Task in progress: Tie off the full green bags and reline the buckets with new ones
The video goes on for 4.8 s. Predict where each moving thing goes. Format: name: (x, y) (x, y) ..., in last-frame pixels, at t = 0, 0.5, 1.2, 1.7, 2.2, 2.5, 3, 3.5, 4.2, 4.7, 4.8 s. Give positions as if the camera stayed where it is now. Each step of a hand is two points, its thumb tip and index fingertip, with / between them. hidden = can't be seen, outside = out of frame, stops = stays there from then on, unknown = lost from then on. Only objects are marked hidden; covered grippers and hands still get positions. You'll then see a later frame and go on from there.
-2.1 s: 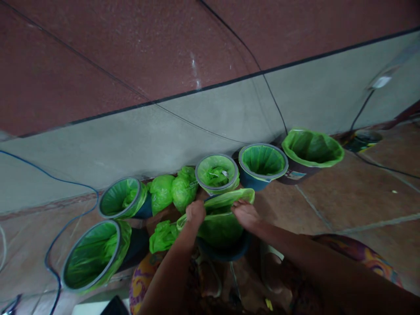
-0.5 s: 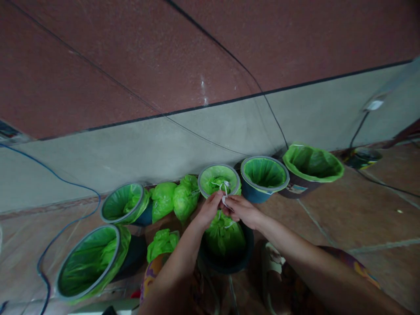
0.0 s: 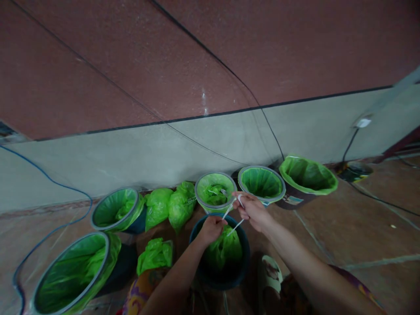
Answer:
left hand: (227, 223)/(228, 229) (232, 242)/(241, 248) (229, 224)/(229, 234) (222, 225)/(225, 228) (218, 226)/(223, 229) (221, 226)/(224, 229) (222, 222)/(225, 223) (210, 220)/(212, 226) (218, 215)/(218, 220) (229, 224)/(229, 232) (227, 222)/(227, 229)
right hand: (235, 196)/(232, 196) (233, 195)/(227, 194) (225, 217)/(226, 225) (228, 235)/(233, 243) (222, 227)/(223, 227) (225, 228)/(221, 224) (226, 220)/(224, 224) (240, 221)/(241, 226) (220, 216)/(223, 223) (221, 210)/(222, 217) (220, 213)/(222, 221)

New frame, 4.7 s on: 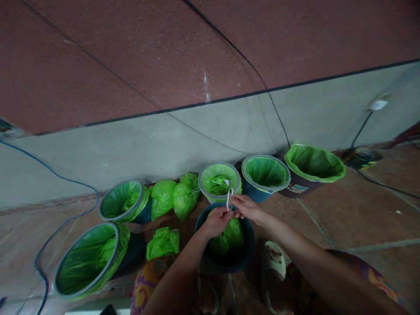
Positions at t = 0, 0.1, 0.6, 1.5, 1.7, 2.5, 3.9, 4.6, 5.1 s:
full green drawstring bag: (227, 238) (227, 237) (226, 237) (224, 239) (224, 238) (225, 237) (226, 241) (225, 242) (202, 199)
left hand: (235, 213)/(234, 220) (232, 211)/(232, 217) (228, 206)/(230, 211) (221, 203)/(223, 211) (221, 202)/(223, 211) (219, 212)/(221, 212) (225, 233)/(225, 226) (220, 219)/(217, 226) (140, 197)/(151, 194)
right hand: (226, 199)/(227, 206) (225, 202)/(227, 210) (226, 218)/(224, 213) (227, 213)/(221, 211) (226, 213)/(219, 216) (225, 214)/(225, 213) unknown

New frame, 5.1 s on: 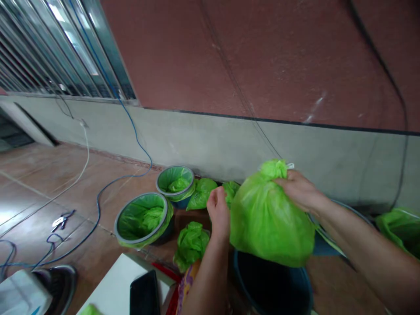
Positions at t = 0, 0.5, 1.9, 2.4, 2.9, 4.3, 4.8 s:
full green drawstring bag: (271, 219) (222, 185) stops
empty green bin liner: hidden hidden (203, 230) (275, 207) (387, 279) outside (344, 292)
left hand: (222, 189)/(226, 189) (193, 221)/(191, 218) (200, 253)/(191, 234) (207, 248)/(203, 241) (351, 298)/(322, 242) outside/(406, 313) (228, 246)/(234, 224)
right hand: (270, 183)/(268, 185) (234, 201)/(237, 193) (208, 226)/(206, 226) (323, 186)/(325, 188) unknown

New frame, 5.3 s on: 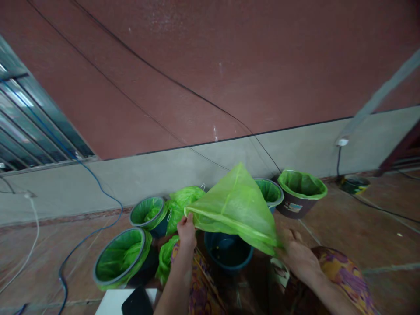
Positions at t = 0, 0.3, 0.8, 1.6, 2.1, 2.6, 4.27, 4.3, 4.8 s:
empty green bin liner: (236, 208) (240, 206) (253, 212) (245, 222) (259, 216) (265, 221) (255, 266) (255, 266) (247, 259)
left hand: (193, 212)/(194, 215) (208, 207)/(213, 209) (220, 207)/(226, 206) (210, 216)/(212, 207) (207, 219)/(209, 213) (217, 217)/(218, 213) unknown
right hand: (281, 243)/(278, 226) (240, 232)/(238, 217) (246, 227)/(244, 221) (272, 209)/(271, 208) (321, 218)/(314, 213) (332, 226)/(326, 222) (222, 310)/(211, 313) (222, 310)/(211, 313) (210, 314)/outside

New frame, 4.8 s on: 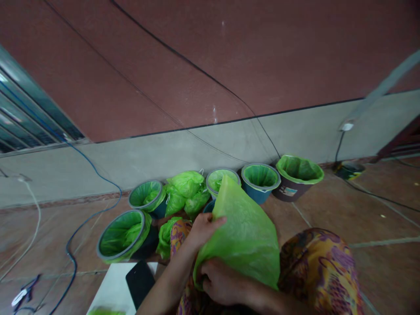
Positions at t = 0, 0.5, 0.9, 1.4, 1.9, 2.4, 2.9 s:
empty green bin liner: (241, 238) (212, 245) (183, 264) (182, 268) (189, 260) (203, 213) (227, 199)
left hand: (221, 219)/(220, 227) (193, 234)/(193, 234) (151, 270)/(145, 280) (151, 279)/(143, 289) (151, 268)/(148, 267) (152, 211)/(144, 198) (178, 208)/(177, 192)
right hand: (205, 285)/(195, 290) (222, 226)/(218, 225) (209, 239)/(205, 238) (211, 232)/(216, 221) (217, 223)/(214, 217) (260, 183)/(255, 177) (282, 186)/(275, 173)

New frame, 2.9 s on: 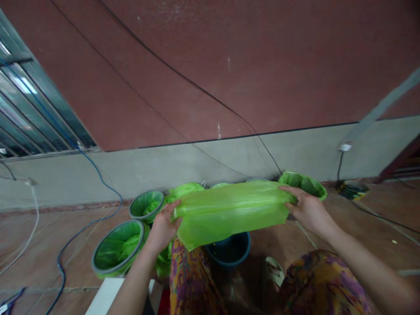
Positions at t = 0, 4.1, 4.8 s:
empty green bin liner: (231, 213) (219, 233) (229, 229)
left hand: (182, 219)/(183, 203) (210, 227)/(212, 224) (220, 236)/(222, 232)
right hand: (285, 202)/(277, 190) (246, 241)/(237, 236) (241, 231)/(237, 226)

